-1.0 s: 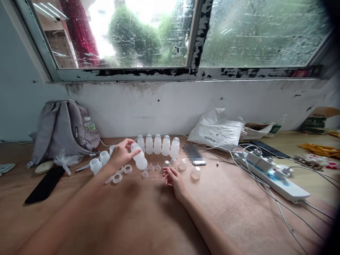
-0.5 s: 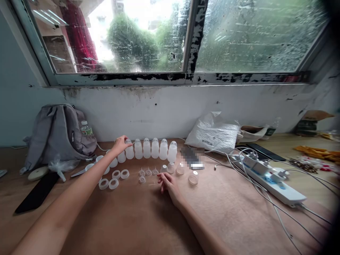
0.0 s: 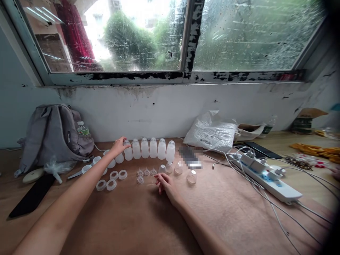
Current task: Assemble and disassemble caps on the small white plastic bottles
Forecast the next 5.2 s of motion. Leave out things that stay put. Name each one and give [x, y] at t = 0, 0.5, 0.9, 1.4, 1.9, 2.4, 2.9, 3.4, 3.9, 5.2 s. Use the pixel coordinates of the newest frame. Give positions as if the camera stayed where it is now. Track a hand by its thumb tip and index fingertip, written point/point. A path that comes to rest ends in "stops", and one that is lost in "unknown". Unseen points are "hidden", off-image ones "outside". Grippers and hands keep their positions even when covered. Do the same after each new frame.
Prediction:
white plastic screw ring: [123, 175] [123, 175] [129, 190] [130, 187] [143, 185] [144, 188] [143, 189] [149, 187] [150, 187] [142, 186]
clear silicone nipple: [140, 180] [140, 180] [140, 180] [143, 186] [144, 187] [145, 188] [146, 189] [150, 188] [151, 188] [145, 188]
left hand: [129, 145]/[127, 140] [127, 179]/[124, 172] [134, 189]/[131, 187] [135, 190]/[134, 181] [148, 187]/[147, 180] [149, 191]/[147, 181] [143, 182]/[143, 186] [149, 193]/[151, 185] [148, 192]/[151, 186] [132, 169]/[132, 166]
right hand: [159, 175]/[156, 178] [153, 182]/[152, 185] [148, 186]/[146, 183] [145, 187]/[145, 185] [152, 184]/[149, 181] [153, 186]/[148, 183] [150, 190]/[146, 185] [153, 187]/[156, 187] [154, 188]/[155, 187] [148, 189]/[149, 194]

